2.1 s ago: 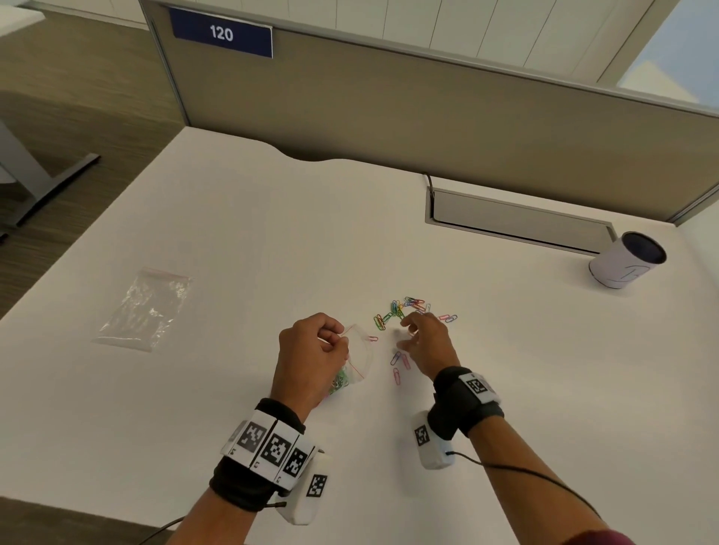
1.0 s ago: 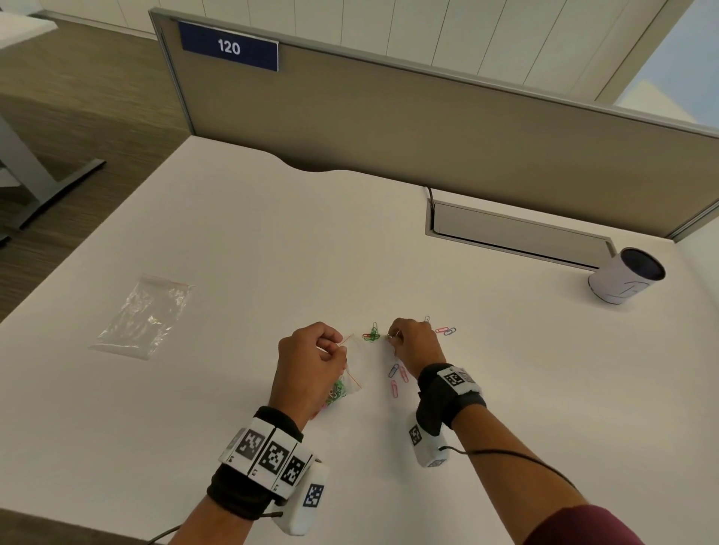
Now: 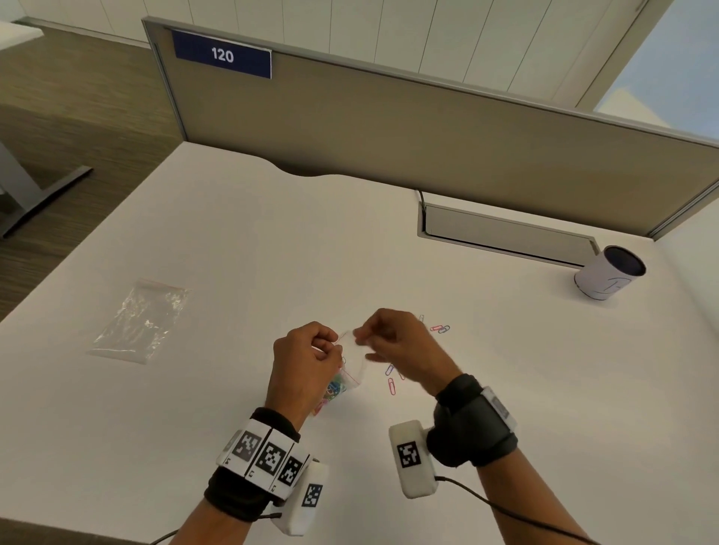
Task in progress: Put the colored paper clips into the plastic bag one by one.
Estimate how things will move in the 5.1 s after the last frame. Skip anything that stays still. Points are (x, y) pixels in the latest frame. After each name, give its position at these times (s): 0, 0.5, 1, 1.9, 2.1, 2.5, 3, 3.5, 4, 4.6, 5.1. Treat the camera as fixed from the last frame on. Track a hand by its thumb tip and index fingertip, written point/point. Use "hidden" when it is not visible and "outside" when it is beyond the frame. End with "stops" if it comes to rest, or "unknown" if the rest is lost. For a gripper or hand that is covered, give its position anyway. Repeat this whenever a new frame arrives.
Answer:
bunch of colored paper clips: (392, 376) (392, 376) (391, 371) (390, 361) (390, 358) (367, 352) hidden hidden hidden hidden hidden
right hand: (382, 335)/(371, 332) (414, 341)/(420, 317) (367, 353)/(361, 325) (396, 360)/(390, 361) (402, 357)/(394, 357) (366, 346)/(364, 338) (358, 353)/(344, 344) (421, 386)/(393, 363) (428, 363)/(420, 357) (420, 383)/(417, 374) (360, 356)/(369, 344)

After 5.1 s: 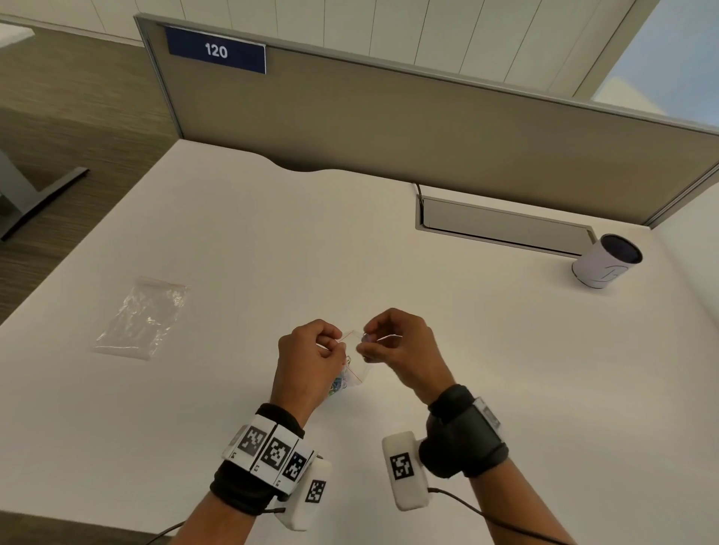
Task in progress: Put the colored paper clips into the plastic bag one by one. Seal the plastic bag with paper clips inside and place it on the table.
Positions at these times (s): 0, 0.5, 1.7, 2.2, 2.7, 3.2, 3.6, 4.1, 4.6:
small clear zip bag holding colored paper clips: (349, 364) (329, 359) (367, 330) (422, 330) (451, 334) (469, 339) (487, 327) (516, 328) (491, 308)
left hand: (342, 342)/(338, 336) (322, 333)/(315, 325) (357, 312)/(357, 307) (399, 303)/(396, 306) (432, 306)/(424, 294) (442, 311)/(434, 286) (443, 309)/(426, 281) (460, 309)/(433, 283) (436, 285)/(415, 261)
right hand: (361, 347)/(369, 335) (327, 374)/(340, 366) (405, 299)/(418, 285) (430, 294)/(454, 283) (443, 300)/(461, 283) (447, 307)/(468, 290) (468, 302)/(492, 288) (502, 300)/(521, 287) (490, 285)/(510, 272)

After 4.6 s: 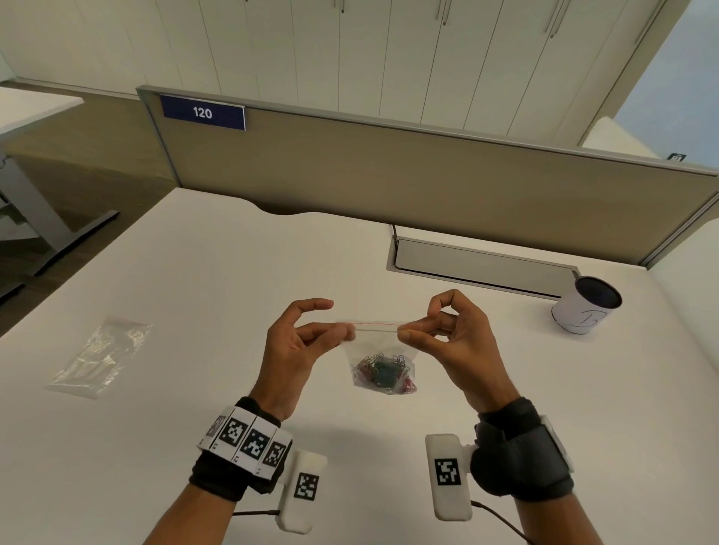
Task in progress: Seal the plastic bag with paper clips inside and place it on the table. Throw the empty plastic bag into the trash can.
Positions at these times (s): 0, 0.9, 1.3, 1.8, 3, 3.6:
small clear zip bag holding colored paper clips: (380, 361) (302, 320) (299, 294) (318, 248) (350, 241) (334, 240)
left hand: (346, 333)/(332, 308) (316, 305)/(299, 281) (317, 286)/(312, 268) (328, 241)/(329, 228) (338, 272)/(340, 256) (247, 336)/(249, 325)
right hand: (401, 334)/(425, 321) (328, 310)/(348, 297) (319, 285)/(335, 279) (341, 249)/(342, 249) (354, 264)/(357, 250) (234, 290)/(239, 287)

